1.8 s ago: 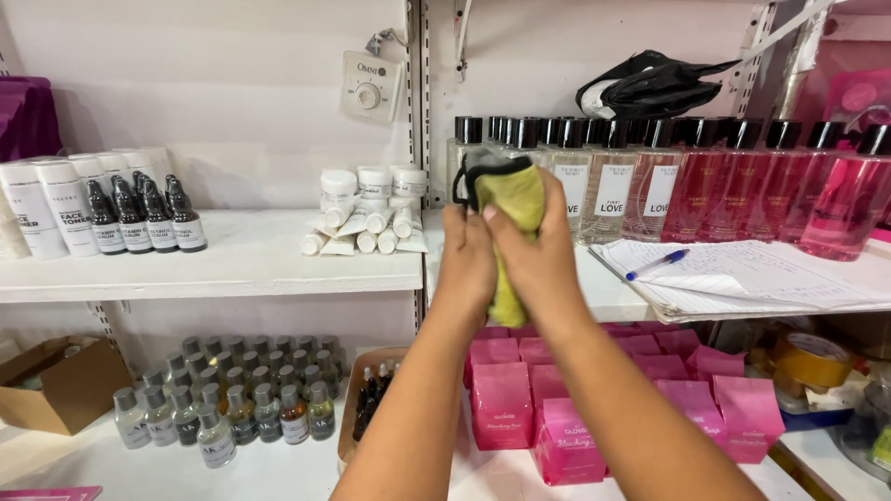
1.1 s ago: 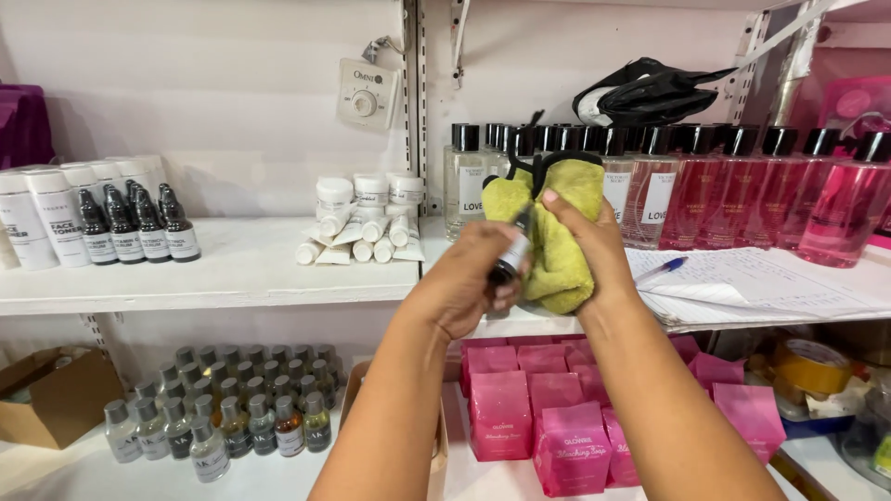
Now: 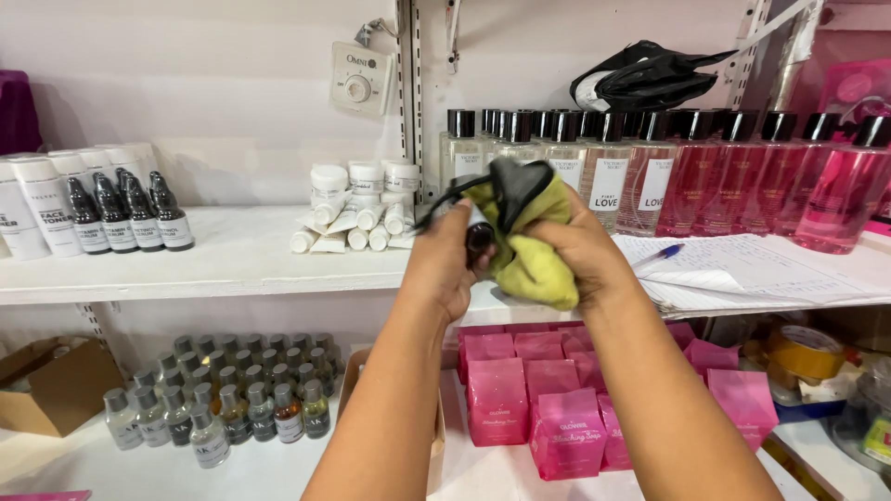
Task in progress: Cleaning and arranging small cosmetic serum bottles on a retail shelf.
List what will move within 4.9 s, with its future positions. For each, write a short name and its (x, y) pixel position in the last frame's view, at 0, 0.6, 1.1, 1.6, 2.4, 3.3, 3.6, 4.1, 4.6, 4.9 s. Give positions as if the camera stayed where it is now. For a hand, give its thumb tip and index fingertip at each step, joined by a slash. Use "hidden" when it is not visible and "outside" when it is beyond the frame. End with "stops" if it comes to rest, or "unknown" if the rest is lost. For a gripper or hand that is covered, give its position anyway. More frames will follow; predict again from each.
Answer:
yellow-green cleaning cloth: (526, 230) (526, 191) (494, 253) (510, 247) stops
dark serum dropper bottle with white label: (477, 234) (505, 241) (432, 194) (438, 196) (198, 181) (179, 199) stops
left hand: (468, 199)/(481, 216) (503, 218)/(502, 193) (422, 189)/(417, 179) (386, 181)/(438, 181) (142, 265)/(32, 225) (149, 257)/(134, 236) (149, 256)/(147, 235) (151, 256)/(152, 236) (145, 255)/(149, 238) (152, 254)/(154, 235)
right hand: (513, 232)/(511, 183) (522, 169)/(534, 146) (476, 258)/(485, 203) (434, 142)/(438, 149) (182, 143)/(198, 148) (158, 161)/(165, 166) (158, 160)/(163, 166) (156, 162)/(166, 166) (188, 214)/(184, 203) (183, 215)/(184, 201)

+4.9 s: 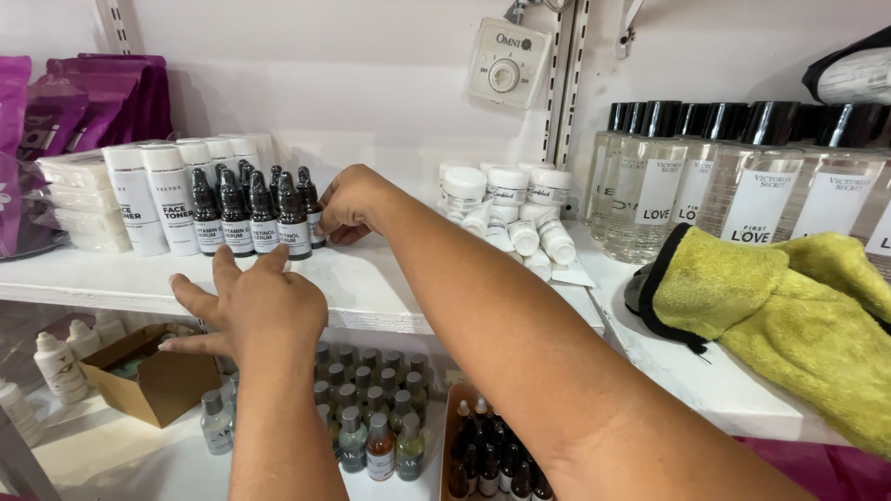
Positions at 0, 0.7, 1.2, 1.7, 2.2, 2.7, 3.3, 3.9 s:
dark serum dropper bottle with white label: (310, 212) (306, 212) (280, 227) stops
left hand: (289, 282)/(290, 259) (284, 280)/(290, 262) (266, 295)/(220, 265) (270, 393)/(196, 317) outside outside outside/(496, 499) outside
right hand: (316, 233)/(316, 217) (318, 241)/(322, 217) (348, 265)/(351, 241) (282, 393)/(256, 341) outside outside/(515, 485) outside/(511, 492) outside

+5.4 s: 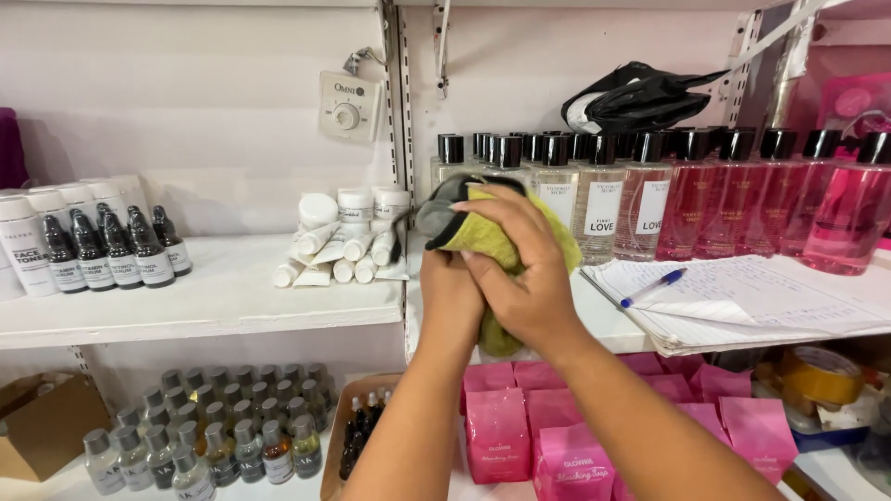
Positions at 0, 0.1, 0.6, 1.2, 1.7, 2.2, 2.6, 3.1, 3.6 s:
yellow-green cleaning cloth: (504, 237) (491, 239) (530, 209) (539, 216) (478, 262) (478, 263) (519, 239) (509, 268) (514, 275)
dark serum dropper bottle with white label: hidden hidden (483, 251) (479, 257) (462, 248) (446, 240) (433, 233) (434, 227) (450, 223)
left hand: (468, 229)/(472, 210) (468, 233)/(478, 221) (466, 236)/(489, 244) (453, 227)/(473, 247) (426, 227)/(446, 225) (408, 220)/(426, 224) (408, 223)/(420, 225) (418, 216)/(420, 208) (444, 217)/(448, 205)
right hand: (472, 235)/(477, 200) (477, 228)/(480, 184) (529, 182)/(534, 172) (535, 184)/(552, 178) (487, 286)/(474, 231) (479, 272)/(469, 208) (520, 251)/(532, 187) (466, 272)/(478, 219) (472, 274)/(480, 228)

